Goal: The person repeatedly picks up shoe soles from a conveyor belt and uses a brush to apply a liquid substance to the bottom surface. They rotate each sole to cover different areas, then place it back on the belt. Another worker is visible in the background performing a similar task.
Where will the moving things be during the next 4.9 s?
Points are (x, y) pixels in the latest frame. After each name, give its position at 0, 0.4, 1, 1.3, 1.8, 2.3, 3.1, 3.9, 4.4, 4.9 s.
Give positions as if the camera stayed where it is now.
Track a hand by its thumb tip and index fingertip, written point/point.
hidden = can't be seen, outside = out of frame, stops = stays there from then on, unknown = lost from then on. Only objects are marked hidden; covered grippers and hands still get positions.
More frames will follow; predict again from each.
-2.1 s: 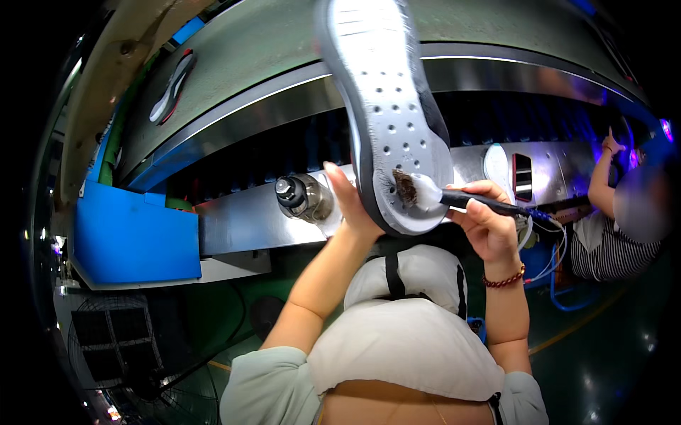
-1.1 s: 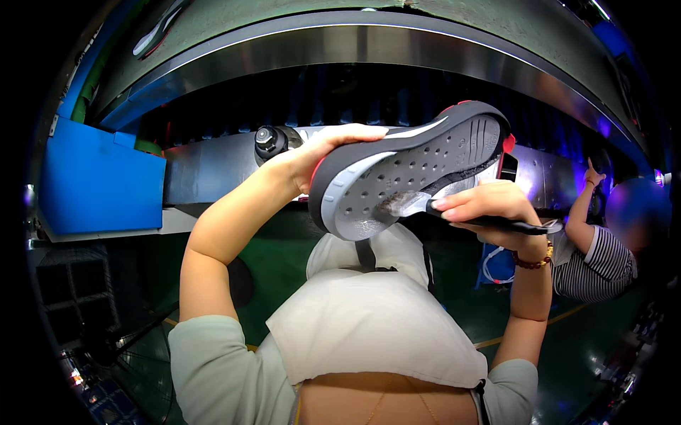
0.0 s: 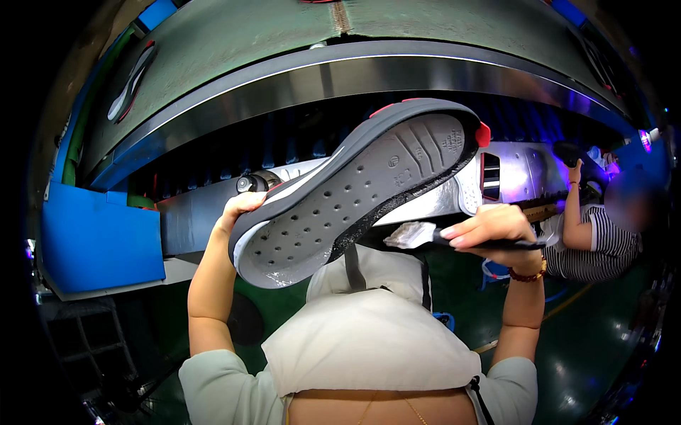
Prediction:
black-handled glue brush with tube: (460, 237) (485, 190) (415, 228) (415, 229) (420, 202) (402, 212) (413, 213) (476, 206) (487, 224) (483, 201)
grey and black shoe sole with red tip: (356, 191) (364, 184) (396, 182) (389, 188) (392, 203) (387, 203) (377, 195) (176, 55) stops
grey and black shoe sole with red tip: hidden outside outside outside outside outside outside outside outside (309, 47)
left hand: (264, 191)/(289, 190) (266, 178)/(288, 179) (339, 179)/(367, 178) (338, 184)/(367, 185) (363, 203)/(387, 212) (360, 196)/(384, 207) (339, 194)/(364, 200) (162, 111)/(185, 82) (339, 10)/outside (205, 101)/(218, 76)
right hand: (464, 252)/(461, 245) (484, 200)/(481, 188) (412, 233)/(410, 221) (411, 231)/(412, 221) (410, 195)/(419, 181) (394, 221)/(403, 203) (414, 203)/(406, 204) (511, 208)/(488, 200) (488, 229)/(489, 216) (486, 203)/(483, 195)

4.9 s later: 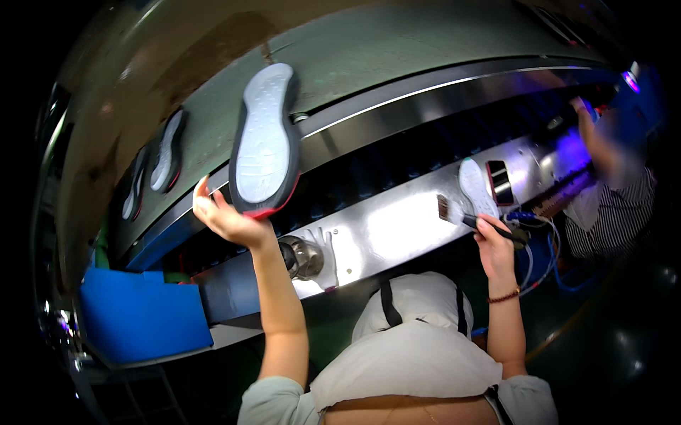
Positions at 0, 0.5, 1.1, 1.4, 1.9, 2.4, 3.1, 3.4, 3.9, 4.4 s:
black-handled glue brush with tube: (479, 222) (478, 217) (490, 210) (488, 218) (441, 226) (435, 196) (398, 219) (417, 286) (428, 197) (413, 260)
grey and black shoe sole with red tip: (265, 138) (282, 214) (330, 213) (354, 218) (400, 227) (403, 230) (392, 234) (354, 230) (408, 240) (372, 228)
left hand: (197, 207)/(202, 182) (275, 275)/(290, 236) (288, 242)/(313, 186) (302, 214)/(338, 186) (330, 206)/(373, 184) (342, 211)/(391, 196) (340, 216)/(382, 202) (302, 210)/(336, 192) (342, 204)/(388, 188) (307, 215)/(350, 186)
right hand: (482, 224)/(478, 215) (480, 218)/(478, 212) (490, 210)/(487, 203) (486, 225)/(483, 210) (438, 237)/(430, 221) (439, 198)/(432, 187) (384, 223)/(384, 215) (411, 292)/(407, 284) (419, 209)/(415, 196) (410, 269)/(400, 257)

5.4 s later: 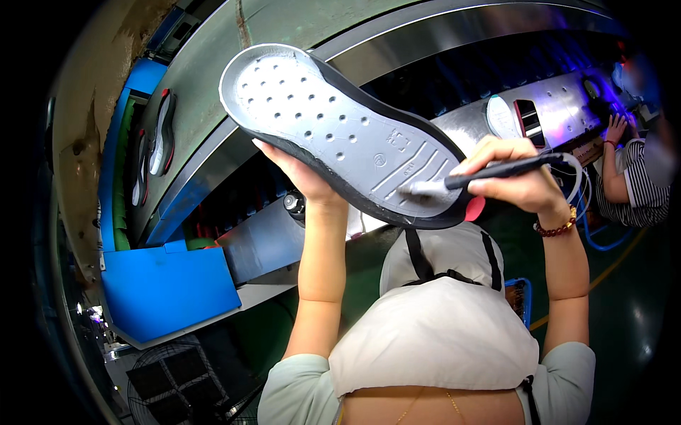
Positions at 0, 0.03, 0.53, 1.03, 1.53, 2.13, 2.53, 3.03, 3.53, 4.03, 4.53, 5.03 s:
black-handled glue brush with tube: (476, 177) (476, 187) (483, 193) (440, 209) (452, 176) (447, 207) (479, 221) (498, 202) (528, 191) (484, 127) (461, 181) (477, 117)
grey and black shoe sole with red tip: (346, 140) (343, 139) (335, 118) (372, 98) (381, 94) (401, 93) (442, 169) (431, 183) (389, 158) (440, 170) (438, 169) (444, 156)
left hand: (254, 148)/(291, 99) (254, 148)/(291, 99) (242, 121)/(280, 75) (306, 167)/(347, 124) (315, 137)/(344, 118) (312, 116)/(346, 96) (399, 127)/(430, 134) (381, 148)/(412, 149) (317, 123)/(369, 120) (391, 135)/(456, 132) (392, 137)/(433, 132) (388, 132)/(443, 121)
right hand: (472, 196)/(464, 177) (472, 205)/(463, 187) (491, 206)/(481, 192) (439, 213)/(434, 200) (454, 190)/(448, 175) (448, 218)/(441, 203) (473, 230)/(462, 222) (491, 216)/(481, 207) (537, 214)/(536, 185) (482, 128)/(478, 120) (455, 180)/(456, 170) (474, 130)/(467, 117)

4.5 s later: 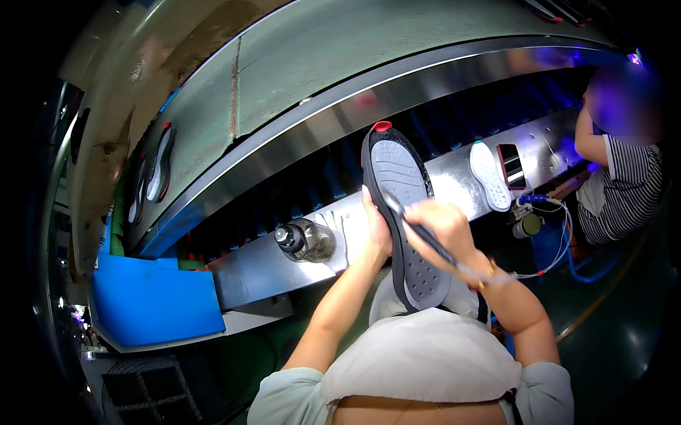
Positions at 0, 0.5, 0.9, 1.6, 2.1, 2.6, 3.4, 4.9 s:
black-handled glue brush with tube: (419, 229) (432, 169) (435, 204) (465, 208) (458, 237) (459, 218) (453, 248) (479, 229)
grey and black shoe sole with red tip: (405, 218) (409, 206) (391, 197) (347, 168) (335, 171) (346, 162) (419, 182) hidden
left hand: (362, 187)/(405, 183) (356, 183)/(411, 172) (330, 179)/(380, 151) (288, 178)/(340, 110) (272, 178)/(326, 109) (278, 162)/(323, 115) (375, 186)/(404, 184) unknown
right hand: (414, 229)/(415, 220) (428, 182)/(422, 169) (431, 208)/(424, 197) (453, 229)/(449, 216) (459, 245)/(452, 232) (466, 225)/(460, 214) (454, 264)/(441, 253) (481, 237)/(472, 230)

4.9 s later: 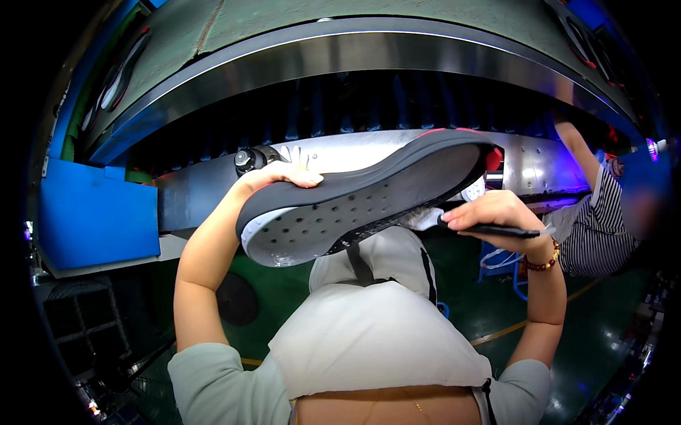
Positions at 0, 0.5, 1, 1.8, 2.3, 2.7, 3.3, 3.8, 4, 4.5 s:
black-handled glue brush with tube: (468, 225) (478, 196) (423, 182) (427, 208) (436, 196) (496, 183) (512, 200) (495, 182) (464, 181) (467, 188)
grey and black shoe sole with red tip: hidden hidden (361, 180) (193, 21) stops
grey and black shoe sole with red tip: (576, 40) (576, 40) (576, 40) (576, 40) (576, 40) (576, 40) (567, 40) (485, 1) (400, 3) (337, 47)
right hand: (467, 234)/(462, 224) (477, 214)/(468, 190) (409, 177)/(411, 165) (438, 213)/(435, 203) (440, 197)/(436, 191) (495, 181)/(490, 175) (513, 198)/(509, 195) (493, 178)/(487, 172) (466, 182)/(463, 172) (461, 190)/(465, 179)

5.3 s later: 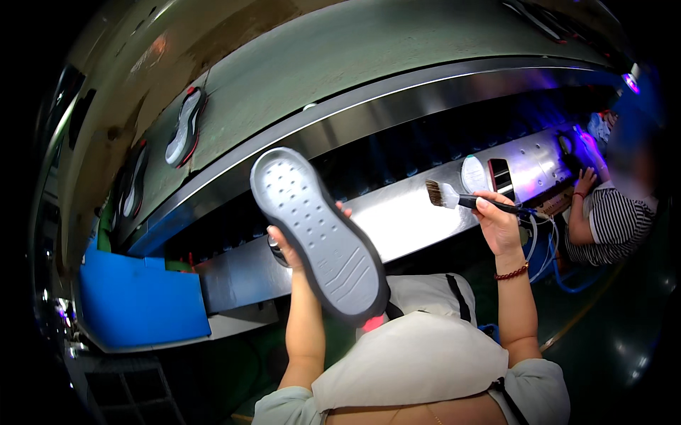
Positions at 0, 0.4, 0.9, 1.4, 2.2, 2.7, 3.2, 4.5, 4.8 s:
black-handled glue brush with tube: (477, 202) (403, 172) (388, 221) (384, 205) (409, 221) (433, 250) (436, 225) (420, 266) (439, 247)
grey and black shoe sole with red tip: (318, 238) (380, 223) (374, 224) (380, 234) (325, 199) (314, 190) (327, 173) (361, 159) (413, 197)
left hand: (268, 234)/(321, 196) (327, 225)/(375, 189) (325, 208)/(362, 183) (318, 215)/(364, 183) (262, 207)/(312, 148) (240, 209)/(272, 145) (251, 173)/(299, 125) (303, 193)/(322, 181) (364, 195)/(383, 194)
right hand: (480, 203)/(475, 192) (404, 172)/(398, 164) (383, 226)/(383, 214) (385, 214)/(378, 205) (412, 230)/(402, 216) (433, 259)/(429, 251) (446, 229)/(437, 216) (430, 278)/(418, 264) (441, 260)/(428, 253)

